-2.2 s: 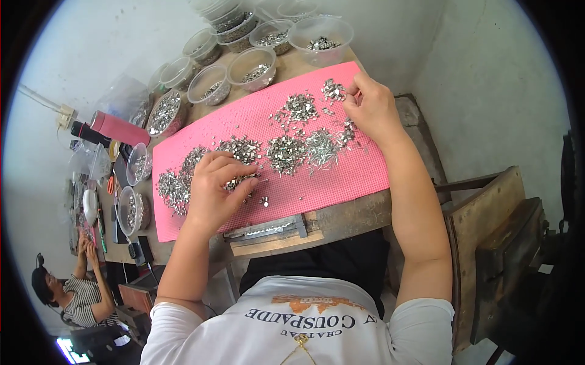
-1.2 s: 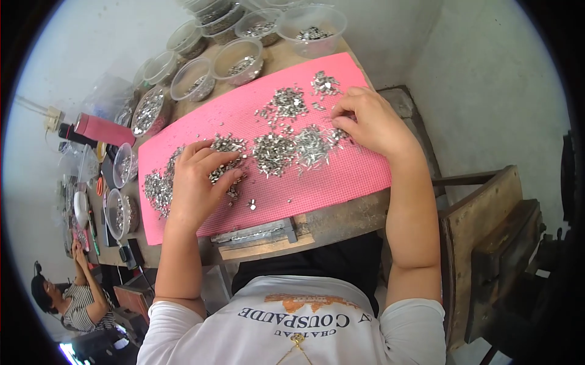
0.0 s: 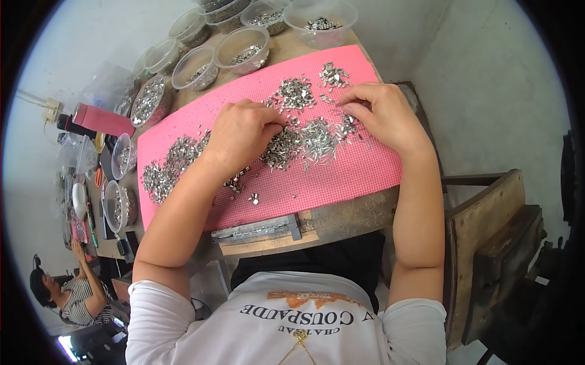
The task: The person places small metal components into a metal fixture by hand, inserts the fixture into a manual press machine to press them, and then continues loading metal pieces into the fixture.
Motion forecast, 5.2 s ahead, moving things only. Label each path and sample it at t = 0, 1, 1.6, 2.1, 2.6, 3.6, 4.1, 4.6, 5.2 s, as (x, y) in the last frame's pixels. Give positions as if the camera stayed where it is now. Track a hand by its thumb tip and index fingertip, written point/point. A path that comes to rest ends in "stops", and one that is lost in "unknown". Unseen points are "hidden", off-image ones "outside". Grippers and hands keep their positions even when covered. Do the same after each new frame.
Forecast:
left hand: (274, 130)/(278, 122) (272, 176)/(268, 169) (252, 201)/(249, 198) (253, 202)/(251, 199) (247, 211)/(246, 207) (272, 224)/(271, 220) (270, 227)/(271, 222) (277, 167)/(273, 155) (286, 173)/(275, 165)
right hand: (348, 107)/(344, 101) (360, 102)/(358, 96) (383, 190)/(381, 182) (361, 209)/(349, 194) (312, 214)/(308, 211) (304, 222)/(292, 210) (317, 217)/(309, 197) (311, 194)/(315, 189) (294, 220)/(293, 218)

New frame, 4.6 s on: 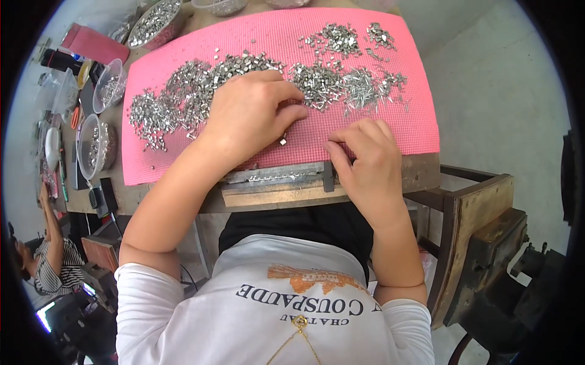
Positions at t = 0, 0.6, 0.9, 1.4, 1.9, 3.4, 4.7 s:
left hand: (297, 111)/(294, 97) (306, 120)/(296, 109) (291, 140)/(290, 125) (285, 137)/(288, 131) (283, 130)/(282, 123) (273, 175)/(281, 167) (203, 108)/(202, 86)
right hand: (330, 146)/(337, 141) (314, 172)/(313, 169) (308, 174)/(310, 169) (312, 179)/(307, 164) (356, 163)/(357, 143) (362, 155)/(361, 142) (218, 83)/(204, 67)

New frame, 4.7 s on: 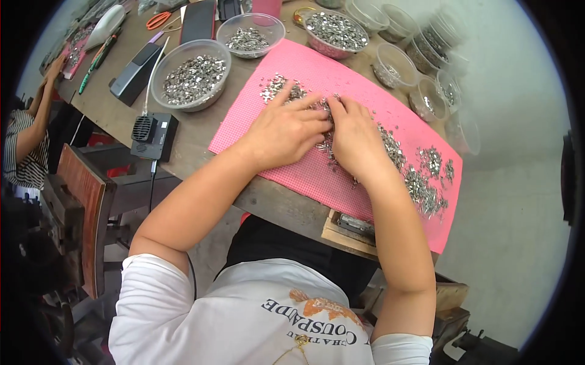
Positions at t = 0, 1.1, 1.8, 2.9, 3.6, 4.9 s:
left hand: (311, 133)/(325, 117) (292, 170)/(313, 158) (283, 173)/(290, 154) (338, 222)/(343, 219) (333, 223)/(345, 219) (331, 223)/(346, 217)
right hand: (336, 124)/(333, 100) (308, 362)/(288, 362) (356, 212)/(351, 201) (362, 234)/(369, 230) (353, 231)/(360, 224) (367, 231)/(379, 212)

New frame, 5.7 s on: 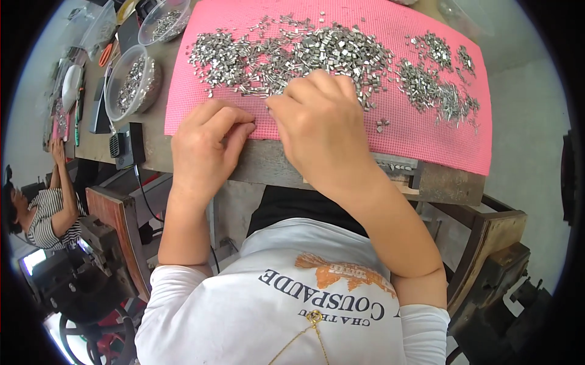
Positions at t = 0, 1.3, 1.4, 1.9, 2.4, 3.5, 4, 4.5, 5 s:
left hand: (247, 126)/(246, 119) (344, 165)/(350, 160) (344, 165)/(350, 160) (320, 151)/(328, 139) (277, 110)/(277, 100) (275, 135)/(277, 126) (281, 135)/(281, 130) (353, 164)/(357, 159) (349, 164)/(359, 157)
right hand: (281, 116)/(278, 111) (370, 171)/(377, 166) (369, 171)/(376, 166) (371, 173)/(372, 160) (312, 116)/(304, 108) (328, 115)/(323, 114) (362, 140)/(361, 136) (381, 171)/(387, 164) (375, 169)/(381, 163)

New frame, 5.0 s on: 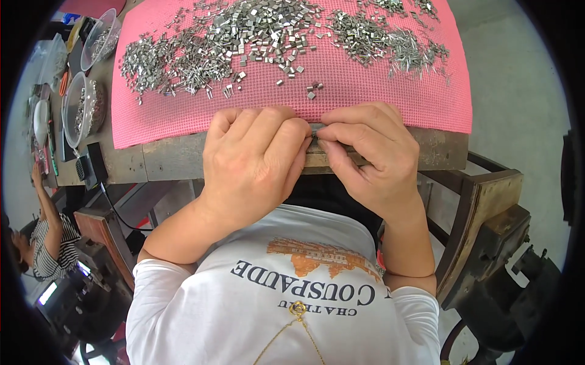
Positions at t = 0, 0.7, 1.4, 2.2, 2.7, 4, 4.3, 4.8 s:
left hand: (295, 140)/(301, 130) (228, 99)/(225, 86) (237, 105)/(238, 97) (236, 111)/(238, 100) (265, 125)/(268, 118) (309, 140)/(311, 133) (308, 140)/(309, 135) (299, 144)/(312, 135)
right hand: (325, 140)/(328, 133) (336, 142)/(332, 132) (401, 87)/(398, 75) (397, 96)/(402, 90) (399, 97)/(402, 89) (338, 138)/(345, 132) (335, 138)/(344, 132) (337, 147)/(339, 134)

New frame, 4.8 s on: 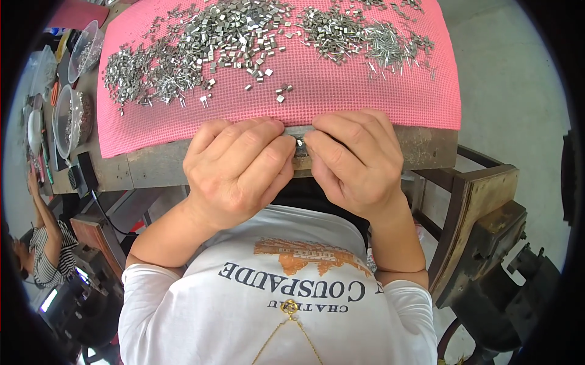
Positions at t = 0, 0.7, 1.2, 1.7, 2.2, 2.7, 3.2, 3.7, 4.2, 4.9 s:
slotted metal fixture: (300, 141) (300, 141) (300, 141) (300, 141) (300, 141) (300, 141) (300, 141) (300, 141) (302, 137) (377, 242)
left hand: (275, 147)/(285, 138) (274, 137)/(276, 134) (274, 134)/(279, 107) (338, 81)/(344, 70) (340, 65)/(330, 61) (280, 126)/(285, 121) (287, 141)/(292, 133) (286, 139)/(291, 131) (277, 151)/(294, 125) (347, 231)/(398, 223)
right hand: (315, 149)/(314, 135) (319, 142)/(318, 122) (378, 106)/(384, 95) (377, 83)/(373, 80) (369, 72)/(369, 71) (317, 141)/(322, 137) (319, 139)/(324, 132) (314, 145)/(312, 130) (318, 151)/(315, 128) (379, 242)/(358, 201)

